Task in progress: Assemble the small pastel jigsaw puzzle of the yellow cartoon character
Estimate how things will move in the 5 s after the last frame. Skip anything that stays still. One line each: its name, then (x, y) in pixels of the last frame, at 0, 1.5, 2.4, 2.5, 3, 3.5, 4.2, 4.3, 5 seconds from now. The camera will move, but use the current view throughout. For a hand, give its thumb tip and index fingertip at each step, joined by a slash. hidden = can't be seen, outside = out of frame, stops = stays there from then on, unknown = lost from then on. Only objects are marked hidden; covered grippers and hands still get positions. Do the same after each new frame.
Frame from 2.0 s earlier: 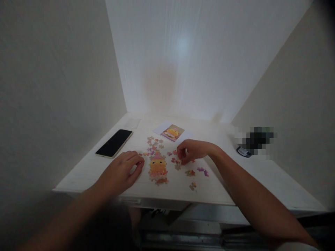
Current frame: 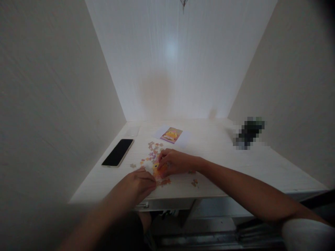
left hand: (157, 187)/(161, 192) (154, 185)/(159, 188) (137, 160)/(134, 147) (122, 152)/(115, 141) (124, 156)/(120, 146) (132, 159)/(135, 154) (130, 173)/(137, 167) (128, 173)/(136, 167) (144, 174)/(147, 173)
right hand: (162, 179)/(158, 173) (162, 181)/(158, 172) (161, 183)/(159, 173) (162, 184)/(160, 175) (173, 139)/(172, 137) (174, 159)/(170, 154) (174, 156)/(173, 156) (174, 156)/(173, 156) (169, 152)/(168, 152)

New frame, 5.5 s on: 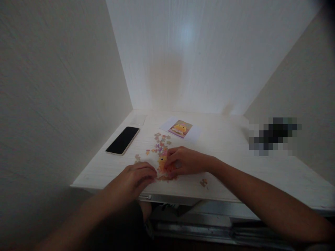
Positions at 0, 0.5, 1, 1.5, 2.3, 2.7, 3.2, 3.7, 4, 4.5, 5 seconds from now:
left hand: (155, 178)/(159, 181) (156, 181)/(162, 184) (133, 164)/(137, 158) (137, 163)/(143, 162) (139, 162)/(142, 160) (149, 167)/(153, 162) (164, 187)/(172, 175) (161, 182)/(170, 167) (148, 167)/(153, 155) stops
right hand: (169, 178)/(165, 173) (169, 179)/(165, 173) (174, 143)/(174, 143) (176, 141)/(175, 141) (180, 150)/(178, 150) (175, 148)/(168, 146) (187, 164)/(183, 157) (189, 160)/(184, 156) (189, 162)/(184, 159) (195, 153)/(191, 150) (179, 157)/(176, 156)

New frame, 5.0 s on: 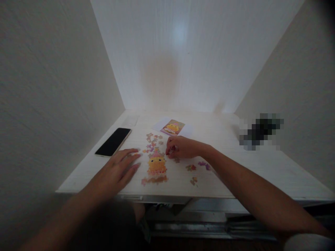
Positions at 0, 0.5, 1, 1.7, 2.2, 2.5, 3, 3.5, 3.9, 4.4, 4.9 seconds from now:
dark pink edge puzzle piece: (168, 154) (167, 156) (168, 158) (148, 166) (142, 162) (145, 172) (147, 173) (145, 173) (145, 174) (146, 176) (146, 177)
left hand: (137, 168)/(142, 156) (147, 185)/(155, 173) (140, 180)/(147, 168) (150, 169)/(151, 164) (140, 170)/(146, 165) (143, 177)/(148, 175) (145, 176)/(153, 177) (141, 173)/(149, 174) (140, 174)/(147, 174) (141, 181)/(148, 185) (138, 182)/(145, 186)
right hand: (169, 157)/(167, 156) (170, 160)/(166, 157) (172, 158)/(169, 160) (149, 170)/(152, 164) (154, 173)/(150, 168) (157, 184)/(152, 176) stops

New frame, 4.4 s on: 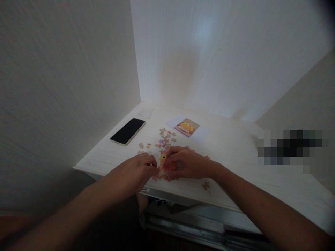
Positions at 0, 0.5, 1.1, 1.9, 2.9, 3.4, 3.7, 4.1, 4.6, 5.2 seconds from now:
red and tan puzzle piece: (204, 171) (204, 171) (204, 171) (204, 171) (204, 171) (204, 171) (204, 171) (203, 170) (179, 162) (156, 162)
left hand: (153, 173)/(159, 179) (150, 174)/(156, 180) (150, 173)/(157, 176) (146, 163)/(149, 159) (139, 160)/(142, 160) (136, 158)/(138, 152) (132, 155)/(133, 150) (136, 158)/(137, 151) (146, 169)/(148, 159) (152, 167)/(157, 165)
right hand: (168, 180)/(165, 171) (168, 181)/(165, 171) (168, 183)/(159, 176) (178, 142)/(181, 145) (208, 119)/(208, 125) (210, 192)/(216, 188) (210, 174)/(209, 168) (210, 171)/(205, 166) (181, 161)/(183, 158) (158, 166)/(162, 162)

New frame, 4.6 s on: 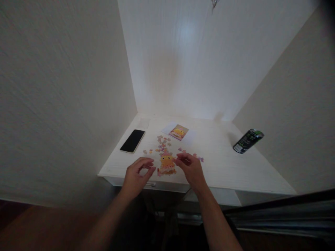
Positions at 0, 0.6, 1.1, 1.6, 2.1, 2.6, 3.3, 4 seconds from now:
red and tan puzzle piece: (175, 160) (160, 163) (160, 164) (160, 167) (160, 168) hidden hidden hidden
left hand: (154, 168)/(155, 162) (157, 166)/(161, 165) (159, 165)/(162, 164) (158, 167)/(163, 168) (159, 172)/(162, 170) (160, 171)/(163, 162) (159, 172)/(162, 162) (158, 169)/(160, 163)
right hand: (176, 160)/(177, 158) (162, 165)/(164, 162) (169, 172)/(167, 167) (169, 172)/(168, 168) (169, 171)/(168, 168) (187, 155)/(186, 154) (181, 158)/(177, 154) (182, 155)/(183, 149)

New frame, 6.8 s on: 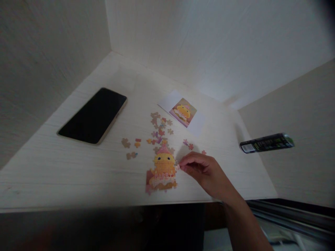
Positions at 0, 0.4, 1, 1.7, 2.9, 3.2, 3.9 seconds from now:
pink and red puzzle piece: (178, 167) (177, 157) (176, 164) (178, 165) (180, 178) stops
right hand: (182, 167)/(179, 168) (181, 160)/(179, 159) (181, 166)/(176, 168) (184, 170)/(175, 163) (227, 196)/(220, 184) (221, 190)/(218, 176) (218, 163)/(215, 156)

